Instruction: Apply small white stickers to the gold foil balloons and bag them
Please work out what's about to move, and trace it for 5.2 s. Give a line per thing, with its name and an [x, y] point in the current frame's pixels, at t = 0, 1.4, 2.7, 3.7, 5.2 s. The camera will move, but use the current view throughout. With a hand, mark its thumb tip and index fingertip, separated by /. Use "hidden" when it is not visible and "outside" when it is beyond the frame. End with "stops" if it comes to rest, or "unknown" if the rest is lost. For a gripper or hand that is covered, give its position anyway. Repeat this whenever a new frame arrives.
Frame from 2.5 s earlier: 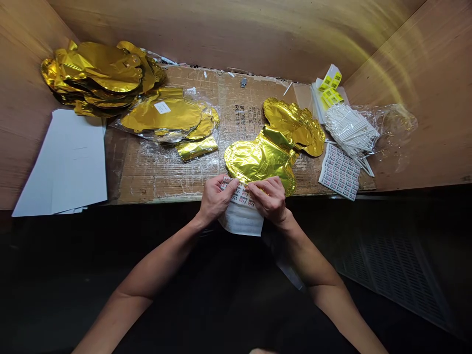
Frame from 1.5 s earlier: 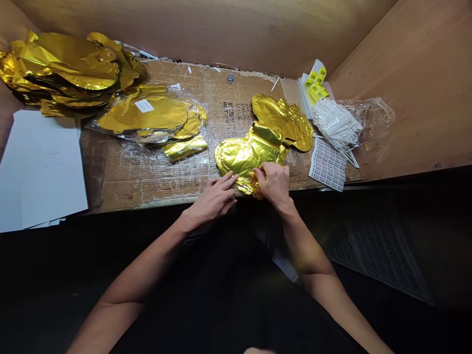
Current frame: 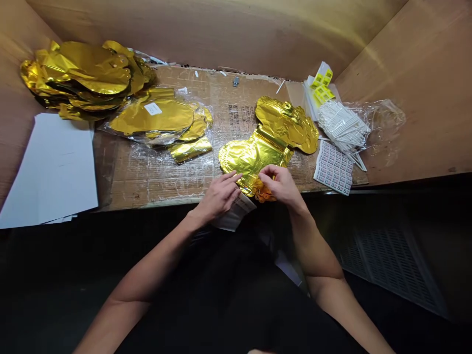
white sticker sheet: [235, 212] [243, 200] [237, 204] [237, 206] [240, 218]
gold foil balloon: [254, 162] [287, 124] stops
left hand: [239, 190]/[237, 195] [232, 178]/[233, 188] [238, 190]/[244, 185] [237, 191]/[243, 186] [234, 184]/[233, 194]
right hand: [256, 176]/[258, 181] [287, 140]/[284, 143] [241, 184]/[236, 186] [240, 184]/[235, 180] [236, 191]/[239, 193]

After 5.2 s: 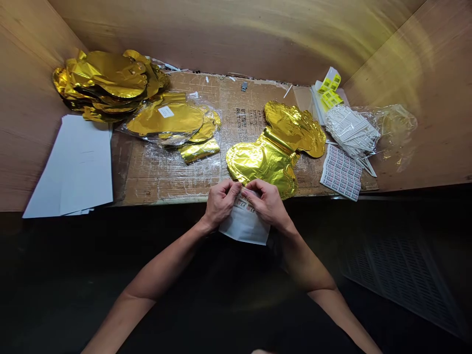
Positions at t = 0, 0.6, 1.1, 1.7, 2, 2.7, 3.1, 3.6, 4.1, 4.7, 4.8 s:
white sticker sheet: [246, 218] [243, 208] [246, 210] [245, 211] [251, 206] [252, 203] [252, 203] [256, 215] [249, 208] [245, 215] [233, 221]
gold foil balloon: [261, 164] [261, 164] [260, 164] [259, 165] [293, 130] stops
left hand: [241, 184]/[239, 194] [245, 191]/[242, 196] [239, 202]/[243, 205] [239, 204]/[241, 207] [241, 197]/[245, 196] [241, 177]/[234, 187] [248, 187]/[246, 189] [249, 182]/[238, 195] [248, 184]/[245, 194] [246, 200]/[244, 204] [246, 200]/[248, 202]
right hand: [243, 191]/[246, 193] [246, 187]/[246, 188] [261, 180]/[263, 186] [257, 178]/[260, 185] [305, 128]/[304, 138] [269, 189]/[271, 198] [263, 198]/[265, 198] [262, 195]/[267, 205] [261, 188]/[260, 187] [261, 181]/[265, 186] [256, 181]/[260, 188]

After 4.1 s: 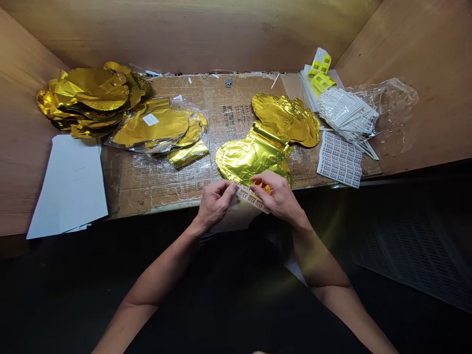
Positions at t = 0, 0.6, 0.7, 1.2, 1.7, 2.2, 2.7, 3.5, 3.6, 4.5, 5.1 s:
white sticker sheet: [240, 208] [238, 215] [228, 222] [240, 210] [244, 204] [237, 201] [240, 216] [242, 205] [242, 202] [226, 223] [230, 215]
gold foil balloon: [252, 159] [250, 160] [251, 160] [249, 160] [265, 141] [283, 118] [283, 118] [283, 118] [283, 118] [283, 118] hidden
gold foil balloon: hidden hidden hidden hidden hidden [250, 160] [250, 160] [250, 160] [250, 160] [249, 160] [271, 144]
left hand: [236, 184]/[235, 194] [238, 199]/[237, 203] [239, 200]/[242, 201] [238, 202]/[237, 205] [233, 192]/[238, 190] [230, 187]/[235, 186] [234, 188]/[235, 190] [232, 187]/[232, 191] [231, 186]/[232, 191] [235, 193]/[238, 195] [235, 195]/[238, 198]
right hand: [251, 187]/[250, 185] [252, 179]/[257, 183] [248, 179]/[254, 185] [251, 175]/[254, 181] unknown

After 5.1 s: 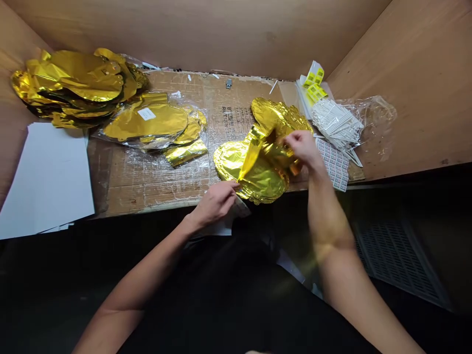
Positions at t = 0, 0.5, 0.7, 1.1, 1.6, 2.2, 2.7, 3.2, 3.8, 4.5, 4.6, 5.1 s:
white sticker sheet: [229, 216] [236, 210] [235, 210] [234, 222] [227, 229] [216, 227] [216, 228] [224, 222] [238, 201] [239, 205] [240, 206] [230, 209]
gold foil balloon: [270, 148] [280, 125] [280, 125] [280, 125] [280, 125] [280, 125] [280, 125] [280, 125] hidden hidden hidden hidden
gold foil balloon: [249, 172] [249, 172] [249, 172] [249, 172] [247, 164] [245, 165] [248, 166] [249, 163] [282, 125] stops
left hand: [234, 196]/[237, 199] [228, 182]/[225, 189] [229, 182]/[223, 191] [237, 199]/[239, 199] [243, 207]/[246, 207] [237, 192]/[232, 202] [237, 195]/[231, 203] [237, 197]/[233, 204] [227, 180]/[231, 181] [234, 194]/[231, 186] [236, 194]/[233, 188] [238, 193]/[230, 200]
right hand: [281, 136]/[283, 149] [246, 191]/[240, 191] [249, 194]/[241, 191] [268, 165]/[267, 170] [252, 183]/[259, 188] [249, 179]/[256, 184] [247, 183]/[249, 185] [252, 179]/[254, 184] [264, 169]/[263, 165] [251, 197]/[249, 190] [248, 199]/[246, 192] [244, 195]/[240, 198]

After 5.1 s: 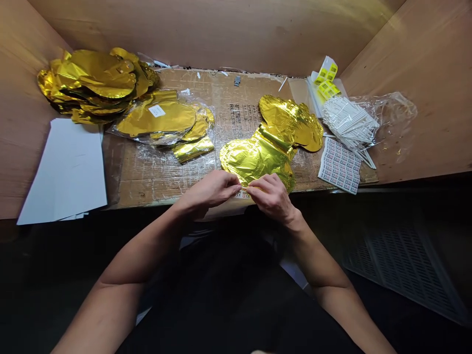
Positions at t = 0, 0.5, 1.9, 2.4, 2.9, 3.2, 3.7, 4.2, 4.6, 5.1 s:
white sticker sheet: [235, 206] [231, 213] [238, 211] [237, 209] [240, 204] [233, 211] [228, 217] [222, 218] [233, 214] [238, 207]
gold foil balloon: [257, 160] [253, 160] [254, 163] [290, 122] [290, 122] [290, 122] [290, 122] [290, 122] hidden hidden
gold foil balloon: hidden hidden hidden [256, 160] [256, 160] [256, 160] [254, 160] [253, 163] [292, 125] [290, 122]
left hand: [243, 190]/[235, 197] [238, 195]/[239, 199] [238, 201]/[237, 205] [235, 189]/[234, 195] [243, 185]/[235, 193] [238, 184]/[233, 192] [235, 194]/[241, 192] [235, 199]/[240, 199] [240, 191]/[238, 194] [241, 191]/[234, 193]
right hand: [249, 193]/[245, 195] [249, 180]/[250, 184] [255, 170]/[259, 176] [261, 180]/[262, 178] [252, 191]/[248, 192] [252, 188]/[250, 191] [250, 176]/[255, 176] [251, 173]/[254, 180] [310, 118]/[304, 123] [256, 191]/[259, 197]

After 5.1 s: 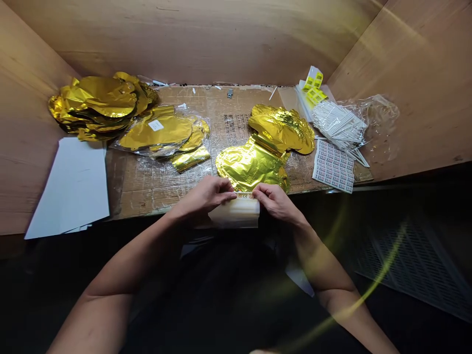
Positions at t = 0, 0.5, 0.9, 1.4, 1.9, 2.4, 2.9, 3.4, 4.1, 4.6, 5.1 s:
white sticker sheet: [235, 211] [233, 224] [226, 212] [217, 227] [211, 226] [215, 226] [227, 214] [221, 220] [216, 225] [220, 226] [229, 210]
gold foil balloon: [251, 167] [251, 167] [251, 167] [244, 164] [243, 162] [253, 167] [278, 127] [278, 127] [278, 127] [278, 127] hidden
gold foil balloon: hidden hidden hidden hidden hidden hidden [249, 166] [249, 166] [246, 165] [255, 164] [275, 128]
left hand: [237, 195]/[231, 198] [236, 194]/[229, 198] [237, 189]/[231, 197] [235, 195]/[233, 199] [232, 194]/[231, 198] [233, 201]/[233, 205] [229, 193]/[227, 199] [228, 193]/[225, 200] [229, 197]/[230, 200] [234, 201]/[234, 204] [227, 195]/[228, 198]
right hand: [250, 194]/[254, 200] [247, 192]/[252, 203] [246, 194]/[242, 194] [245, 185]/[247, 190] [244, 179]/[249, 181] [266, 153]/[270, 161] [240, 198]/[240, 200] [238, 201]/[235, 203] [243, 185]/[249, 187] [271, 151]/[275, 160] [238, 197]/[236, 199]

